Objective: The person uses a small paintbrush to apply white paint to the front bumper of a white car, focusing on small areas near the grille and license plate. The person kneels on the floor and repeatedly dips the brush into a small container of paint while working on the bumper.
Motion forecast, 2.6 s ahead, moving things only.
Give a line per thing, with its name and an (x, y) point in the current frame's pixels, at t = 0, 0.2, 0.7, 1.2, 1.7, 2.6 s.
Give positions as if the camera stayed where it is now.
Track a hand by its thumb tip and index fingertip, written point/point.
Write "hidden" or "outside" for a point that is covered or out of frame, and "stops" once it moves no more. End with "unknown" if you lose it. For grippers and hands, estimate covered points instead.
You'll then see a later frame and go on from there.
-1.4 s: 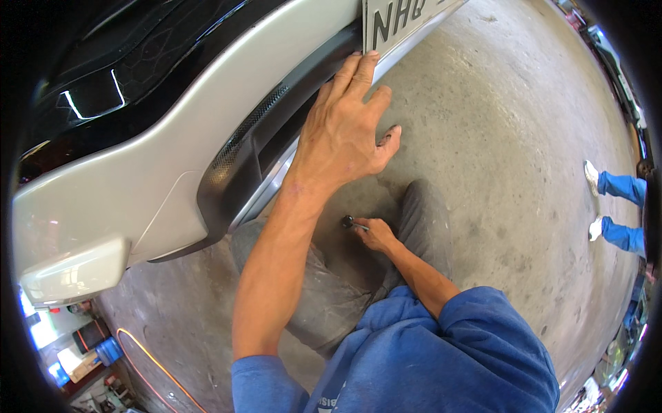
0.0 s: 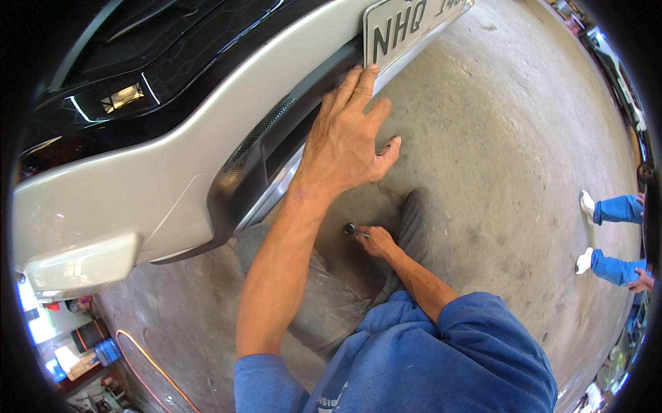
small paintbrush with light teal handle: (362, 233) (362, 230) (361, 230) (368, 221) (390, 199) (397, 127)
right hand: (358, 236)/(355, 229) (358, 234)/(355, 227) (357, 232)/(355, 225) (364, 223)/(362, 216) (388, 194)/(387, 187) (378, 106)/(378, 92)

